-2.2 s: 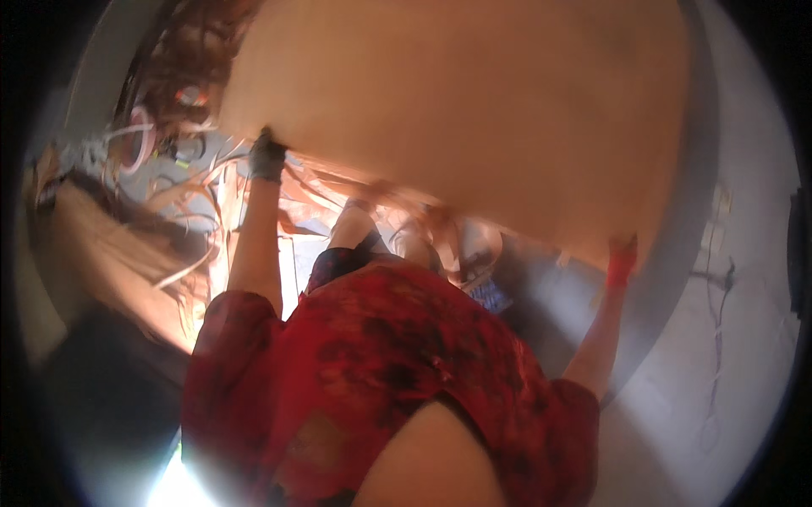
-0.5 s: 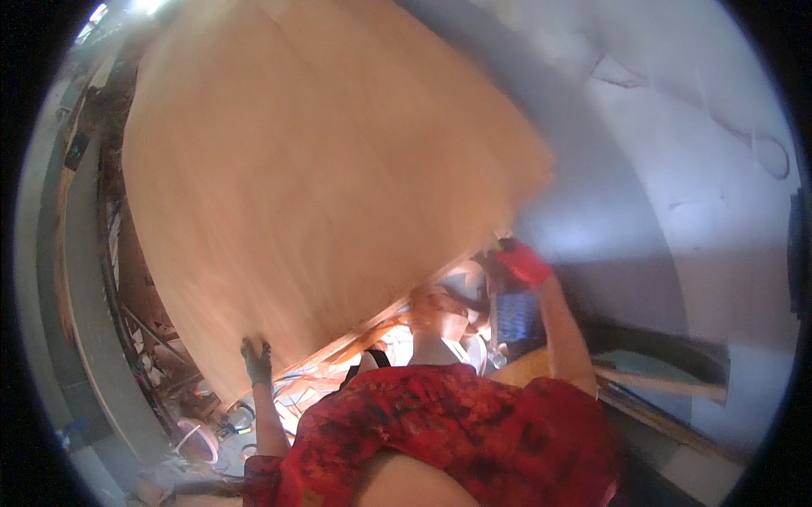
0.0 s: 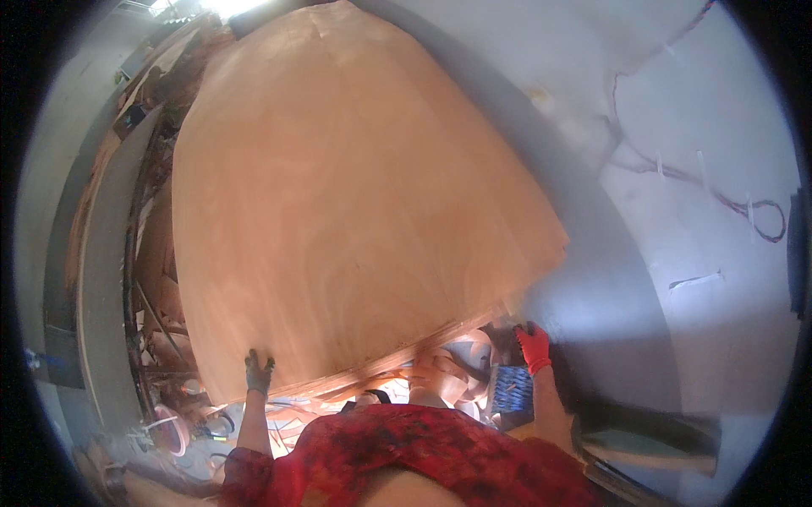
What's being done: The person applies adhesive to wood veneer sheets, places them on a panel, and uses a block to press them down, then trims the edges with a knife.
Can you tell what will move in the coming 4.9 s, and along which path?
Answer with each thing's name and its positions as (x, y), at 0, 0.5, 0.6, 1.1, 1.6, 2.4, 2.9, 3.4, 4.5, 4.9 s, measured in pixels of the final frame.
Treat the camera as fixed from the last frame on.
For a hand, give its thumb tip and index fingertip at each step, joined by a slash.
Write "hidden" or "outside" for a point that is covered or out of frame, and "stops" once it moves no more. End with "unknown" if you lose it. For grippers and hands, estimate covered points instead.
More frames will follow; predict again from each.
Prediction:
large wide veneer sheet: (349, 196) (333, 195) (329, 199) (312, 190) (233, 262) (218, 159) (218, 159) (218, 159) hidden hidden
long thin bamboo stick: hidden (529, 302) (552, 290) (488, 251) (387, 196) (108, 377) (76, 410) hidden hidden hidden
left hand: (256, 350)/(256, 352) (252, 360)/(238, 352) (251, 362)/(236, 354) (262, 368)/(240, 359) (245, 390)/(236, 376) outside outside outside outside unknown
right hand: (518, 334)/(521, 331) (540, 344)/(549, 340) (562, 332)/(569, 330) (536, 286)/(530, 286) (437, 273)/(433, 287) (135, 405)/(139, 404) (107, 435)/(112, 438) (87, 437)/(90, 440) (77, 436)/(80, 437) (77, 434)/(79, 435)

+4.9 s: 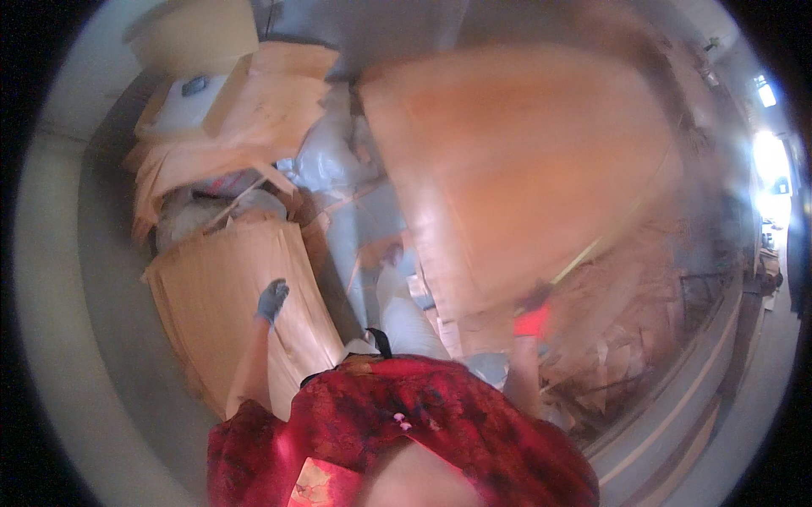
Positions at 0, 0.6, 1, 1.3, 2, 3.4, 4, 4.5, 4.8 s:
long thin bamboo stick: (606, 237) (569, 176) (559, 176) (552, 190) (521, 197) hidden (520, 169) (511, 149) (511, 141)
long thin veneer sheet: (533, 146) (533, 146) (533, 146) (506, 147) (558, 153) (574, 175) (539, 132) (531, 111) (532, 106)
left hand: (288, 298)/(286, 291) (368, 156)/(364, 143) (415, 117)/(410, 99) (425, 126)/(418, 112) (502, 139)/(498, 135) (528, 198)/(529, 197) (444, 124)/(447, 123) (413, 99)/(414, 98) (421, 89)/(420, 89)
right hand: (550, 292)/(537, 285) (494, 257)/(483, 257) (477, 246)/(466, 249) (467, 252)/(456, 255) (455, 251)/(442, 248) (444, 220)/(436, 224) (448, 211)/(446, 217) (439, 176)/(438, 186) (433, 164)/(435, 172)

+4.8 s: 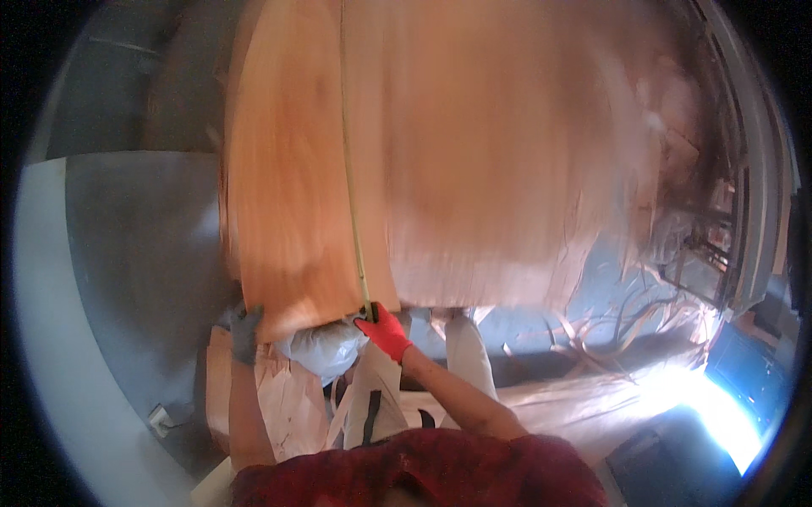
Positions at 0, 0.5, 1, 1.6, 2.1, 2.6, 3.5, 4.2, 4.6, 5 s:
long thin bamboo stick: (349, 171) (390, 200) (462, 193) (461, 192) (463, 193) (464, 186) (499, 279) (488, 204) (475, 192) (479, 179)
long thin veneer sheet: (298, 146) (313, 170) (319, 176) (328, 44) stops
long thin veneer sheet: (463, 120) (463, 120) (463, 120) (463, 120) (455, 180) (455, 168) (516, 131) (498, 150) (471, 160) (484, 146)
left hand: (260, 307)/(260, 302) (247, 293)/(247, 297) (263, 282)/(261, 285) (302, 282)/(294, 274) (409, 251)/(387, 249) (428, 238)/(405, 226) (516, 221)/(502, 195) (441, 212)/(414, 199) (434, 221)/(417, 207) (458, 219)/(449, 216)
right hand: (358, 319)/(366, 308) (404, 300)/(407, 300) (468, 298)/(467, 300) (463, 290)/(462, 282) (467, 290)/(466, 283) (472, 288)/(471, 282) (493, 290)/(500, 273) stops

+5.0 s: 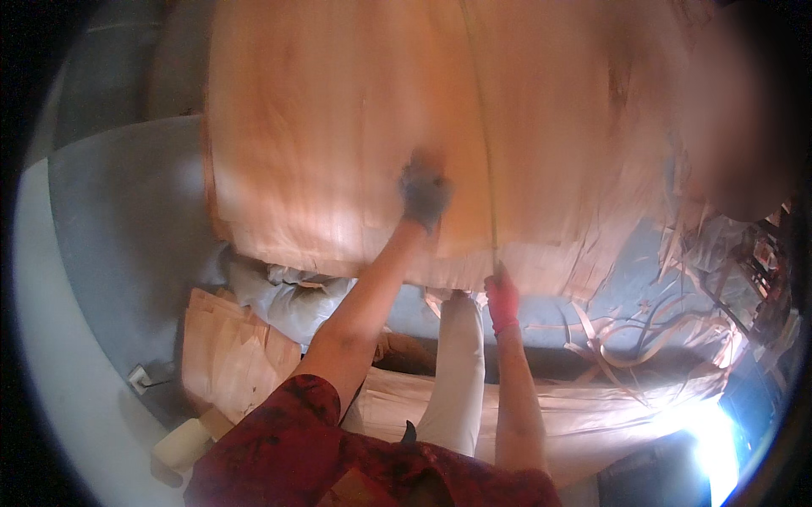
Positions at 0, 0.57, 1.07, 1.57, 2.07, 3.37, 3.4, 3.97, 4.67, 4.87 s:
long thin bamboo stick: (486, 133) (505, 289) (481, 350) (531, 474) outside hidden hidden hidden hidden hidden
long thin veneer sheet: (476, 82) (528, 19) outside hidden hidden hidden hidden hidden hidden hidden
left hand: (447, 184)/(436, 178) (568, 184)/(548, 184) (623, 251)/(604, 240) (730, 317)/(714, 290) unknown
right hand: (488, 281)/(499, 263) (491, 301)/(502, 278) (469, 367)/(477, 338) (514, 501)/(509, 462) outside unknown

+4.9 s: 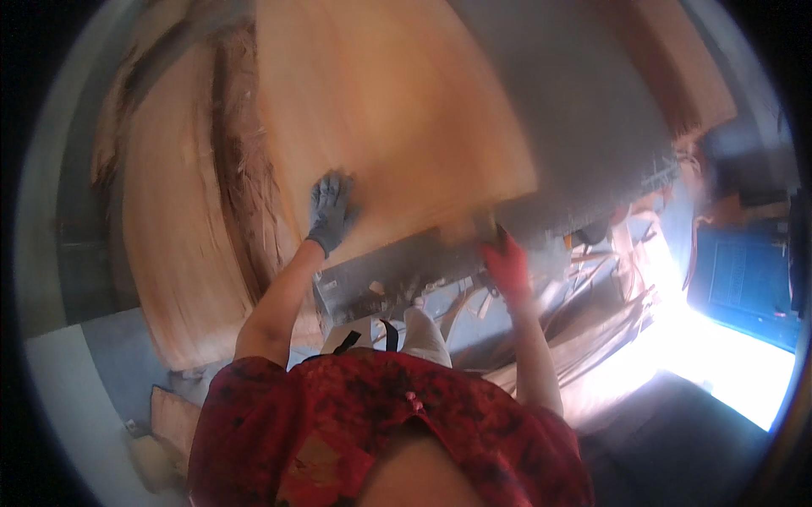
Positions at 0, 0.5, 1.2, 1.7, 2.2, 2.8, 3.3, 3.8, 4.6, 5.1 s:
long thin bamboo stick: (490, 226) (577, 117) (233, 225) (133, 272) (140, 296) (137, 293) (152, 324) (155, 347) (166, 365) (145, 366)
long thin veneer sheet: (387, 101) (355, 75) (94, 211) stops
long thin veneer sheet: hidden (203, 208) (203, 208) (203, 208) (203, 208) (151, 294) (119, 317) (126, 313) (124, 295) (111, 305)
left hand: (354, 210)/(345, 180) (368, 220)/(355, 190) (253, 342)/(254, 336) (243, 443)/(246, 444) (199, 394)/(200, 396) (170, 355)/(173, 357) (136, 347)/(137, 347) (141, 339)/(140, 337) (148, 349)/(148, 348) (141, 352)/(141, 350)
right hand: (483, 243)/(491, 225) (575, 206)/(585, 188) (278, 298)/(285, 277) (165, 308)/(167, 301) (169, 338)/(173, 335) (165, 360)/(169, 354) (166, 364)/(169, 358) (161, 365)/(163, 362) (166, 370)/(168, 371) (148, 368)/(145, 369)

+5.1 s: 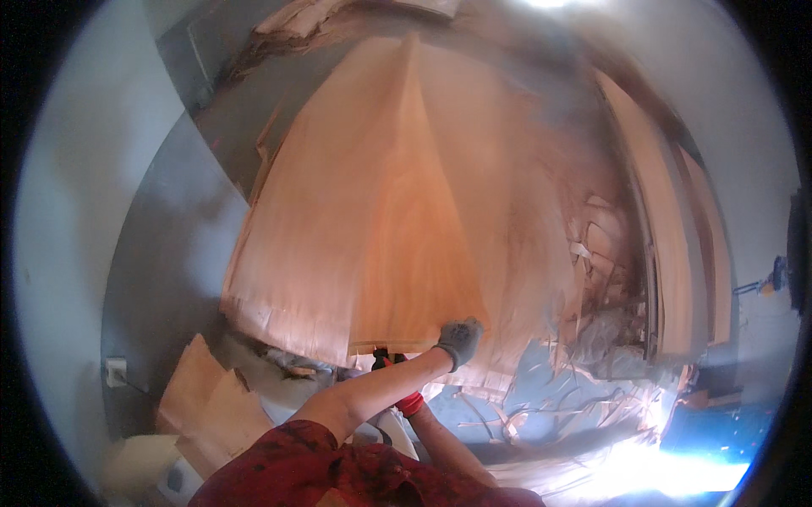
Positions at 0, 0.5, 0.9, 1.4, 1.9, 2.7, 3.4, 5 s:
long thin bamboo stick: (387, 351) (440, 347) (485, 354) (595, 344) (623, 327) (662, 359) hidden (708, 341)
long thin veneer sheet: (416, 222) (502, 215) (538, 227) (637, 266) (667, 261) (696, 306) (693, 308) (699, 304)
left hand: (473, 337)/(473, 333) (507, 348)/(509, 346) (550, 354)/(550, 351) (639, 352)/(637, 349) (665, 347)/(664, 346) (689, 365)/(688, 364) (704, 364)/(702, 363) (676, 345)/(679, 332)
right hand: (395, 357)/(381, 355) (407, 358)/(395, 348) (489, 360)/(483, 355) (595, 344)/(590, 331) (620, 334)/(614, 325) (658, 367)/(657, 358) (664, 385)/(662, 375) (698, 373)/(697, 373)

